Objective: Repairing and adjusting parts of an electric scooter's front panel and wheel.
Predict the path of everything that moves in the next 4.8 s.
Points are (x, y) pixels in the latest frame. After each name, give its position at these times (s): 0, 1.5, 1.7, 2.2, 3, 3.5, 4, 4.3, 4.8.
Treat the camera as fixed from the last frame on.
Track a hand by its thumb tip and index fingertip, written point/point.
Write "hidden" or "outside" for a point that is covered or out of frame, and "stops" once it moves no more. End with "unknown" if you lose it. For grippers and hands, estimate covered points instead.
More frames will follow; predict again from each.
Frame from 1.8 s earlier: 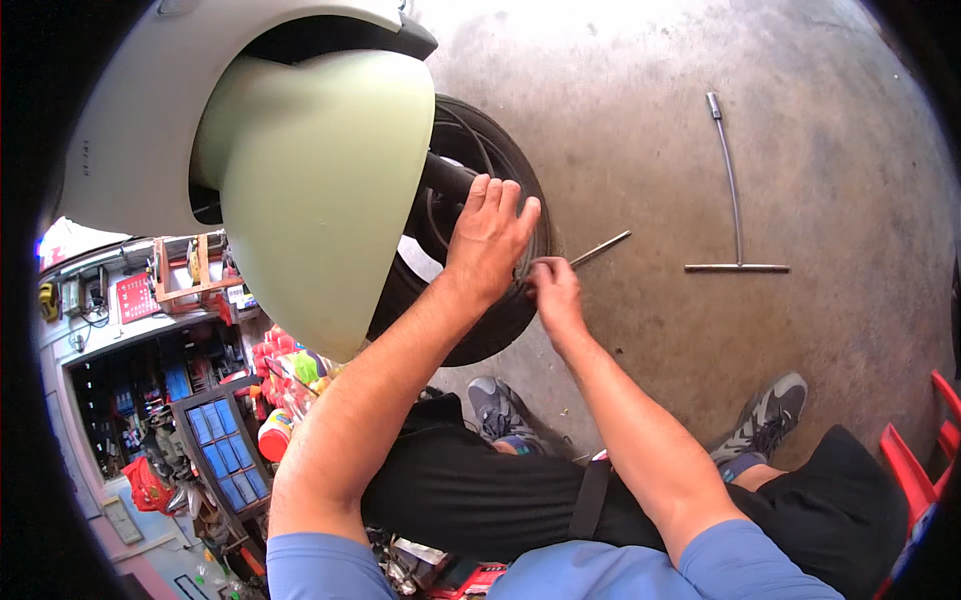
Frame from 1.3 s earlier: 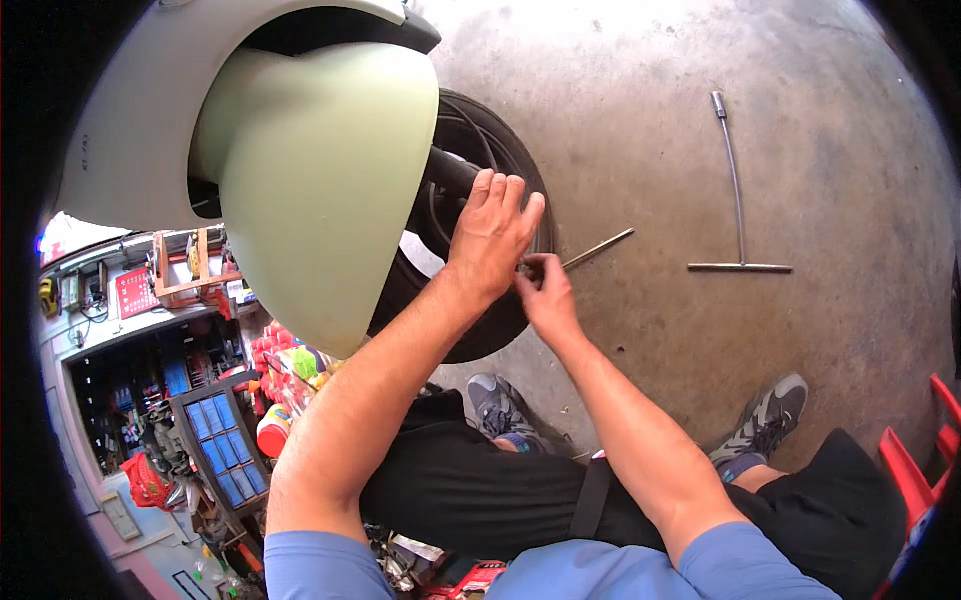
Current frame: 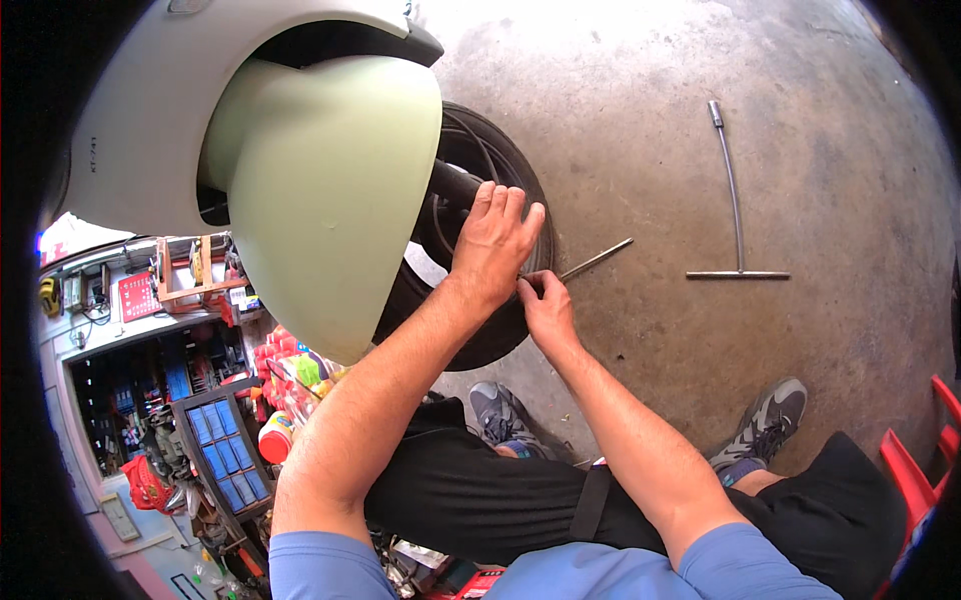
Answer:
white electric scooter with green fender: (282, 171) (282, 171) (282, 171) (282, 171) (279, 28) (244, 73) (229, 95) stops
small metal brake adjuster nut: (530, 280) hidden hidden hidden hidden hidden hidden (526, 302) (524, 289)
left hand: (511, 250)/(538, 205) (379, 424)/(400, 356) (127, 367)/(123, 287) unknown
right hand: (519, 282)/(526, 283) (601, 347)/(601, 343) (631, 396)/(635, 392) (636, 576)/(645, 559) (285, 536)/(315, 544) (337, 511)/(342, 507) (478, 391)/(479, 392) (511, 302)/(530, 306) (512, 294)/(531, 296)

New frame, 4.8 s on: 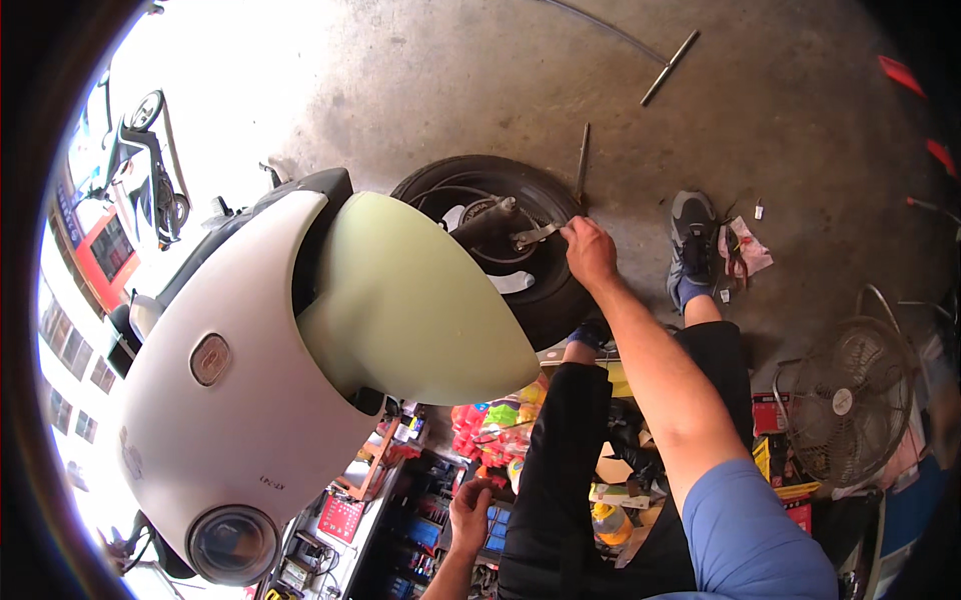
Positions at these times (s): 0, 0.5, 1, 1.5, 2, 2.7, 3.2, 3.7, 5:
white electric scooter with green fender: (270, 352) (270, 352) (270, 352) (270, 352) (270, 352) (270, 352) (242, 329) (231, 346) (236, 344)
left hand: (488, 490)/(489, 482) (484, 492)/(486, 487) (484, 494)/(486, 488) (487, 494)/(489, 488) (476, 501)/(479, 493) (279, 525)/(253, 529) (255, 500)/(213, 490) (257, 516)/(226, 512) (255, 510)/(225, 505)
right hand: (562, 237)/(573, 225) (563, 240)/(571, 229) (560, 239)/(568, 231) (562, 237)/(568, 234) (577, 234)/(583, 219) (658, 359)/(659, 342) (649, 402)/(646, 392) (595, 435)/(596, 419) (650, 445)/(650, 425)

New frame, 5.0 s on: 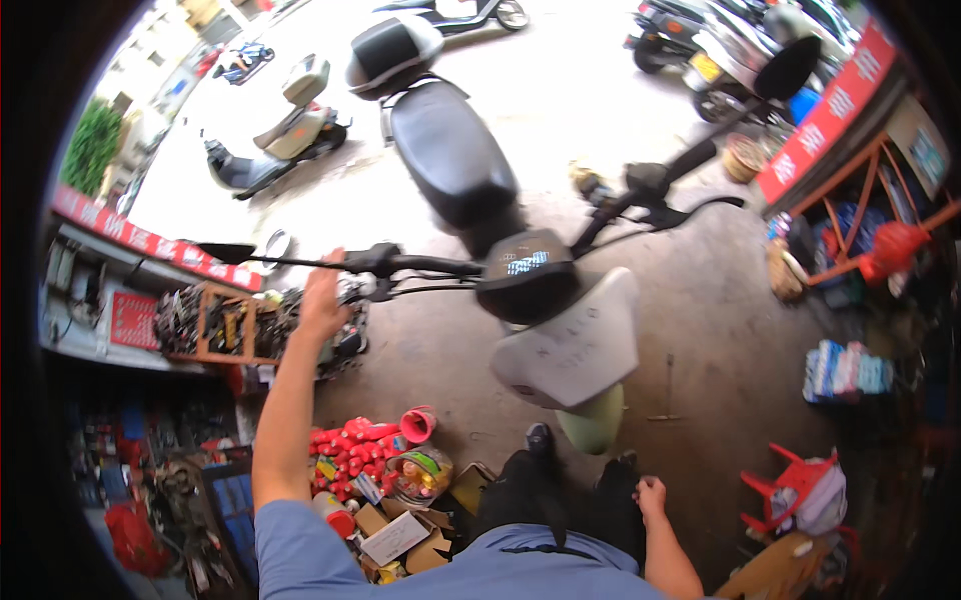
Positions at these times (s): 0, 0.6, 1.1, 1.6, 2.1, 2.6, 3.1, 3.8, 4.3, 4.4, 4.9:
white electric scooter with green fender: (533, 292) (520, 280) (520, 280) (520, 280) (520, 280) (525, 231) (525, 278) (521, 278) (526, 279) stops
left hand: (346, 299)/(341, 251) (581, 496)/(567, 484) (654, 404)/(642, 396) (659, 290)/(646, 293) (681, 278)/(671, 287) (716, 224)/(691, 241) (695, 228)/(713, 245) (695, 215)/(711, 226) (687, 215)/(711, 228) stops
right hand: (641, 482)/(639, 480) (744, 445)/(747, 426) (747, 328)/(743, 320) (753, 236)/(750, 239) (569, 138)/(561, 140) (437, 213)/(405, 221) (393, 291)/(362, 324) (380, 305)/(361, 333) (374, 302)/(355, 333) (377, 300)/(359, 332) (388, 301)/(356, 343)

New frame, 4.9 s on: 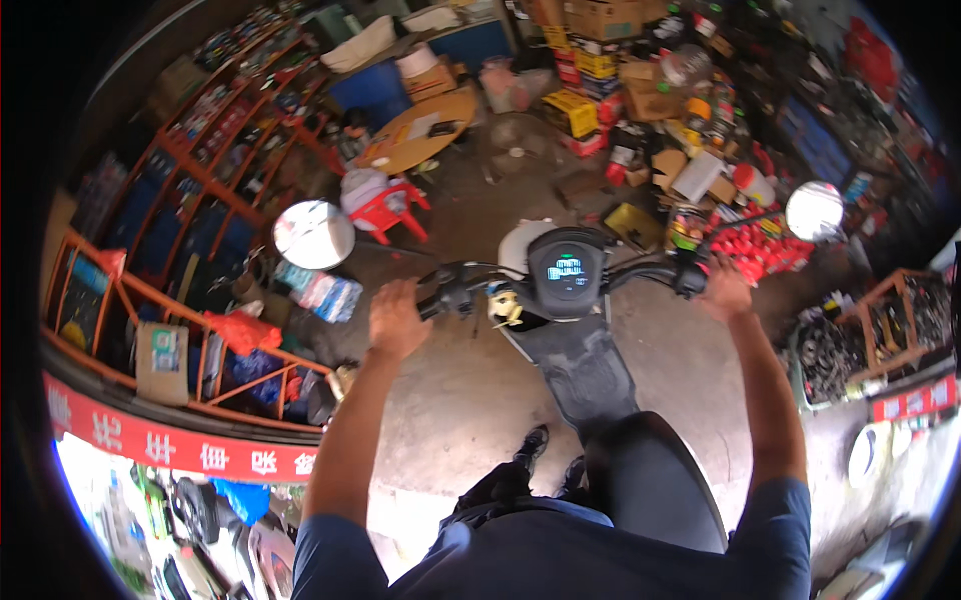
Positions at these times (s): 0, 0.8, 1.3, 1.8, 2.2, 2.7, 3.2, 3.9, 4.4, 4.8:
white electric scooter with green fender: (583, 360) (595, 358) (593, 359) (592, 361) (581, 360) (585, 356) (610, 355) (601, 395) stops
left hand: (427, 316)/(414, 281) (419, 315)/(416, 277) (417, 315)/(414, 277) (423, 317)/(417, 277) (429, 317)/(419, 277) (446, 329)/(447, 296) (432, 451)/(470, 412) (447, 303)/(450, 305) (531, 301)/(531, 304) (536, 297)/(531, 303)
right hand: (698, 301)/(713, 254) (700, 291)/(711, 260) (704, 287)/(711, 262) (705, 295)/(714, 258) (711, 296)/(721, 257) (738, 303)/(751, 269) (549, 436)/(573, 429) (468, 418)/(472, 423) (439, 465)/(436, 470) (429, 469)/(426, 474)

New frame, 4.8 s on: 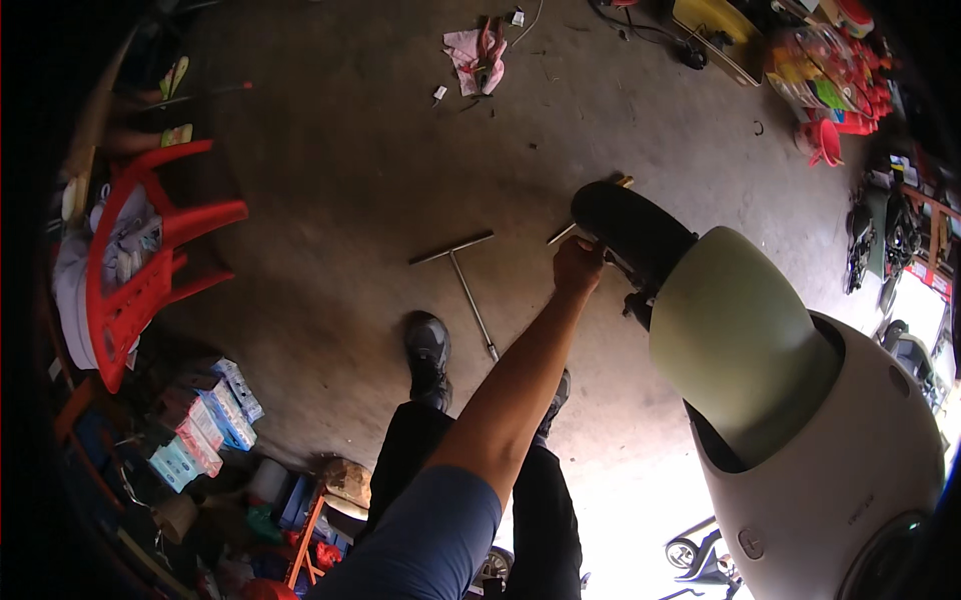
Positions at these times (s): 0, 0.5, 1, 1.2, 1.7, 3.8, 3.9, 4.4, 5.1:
white electric scooter with green fender: (788, 435) (788, 435) (788, 435) (788, 435) (788, 435) (816, 466) (813, 471) (805, 450) (809, 453)
left hand: (606, 239)/(591, 247) (607, 246)/(599, 250) (607, 253)/(593, 258) (601, 245)/(594, 250) (609, 256)/(599, 256) outside outside outside outside
right hand: (610, 582)/(605, 581) (614, 584)/(609, 583) (614, 588)/(611, 586) (613, 591)/(611, 589) outside (854, 535)/(866, 519) (895, 518)/(912, 501) unknown

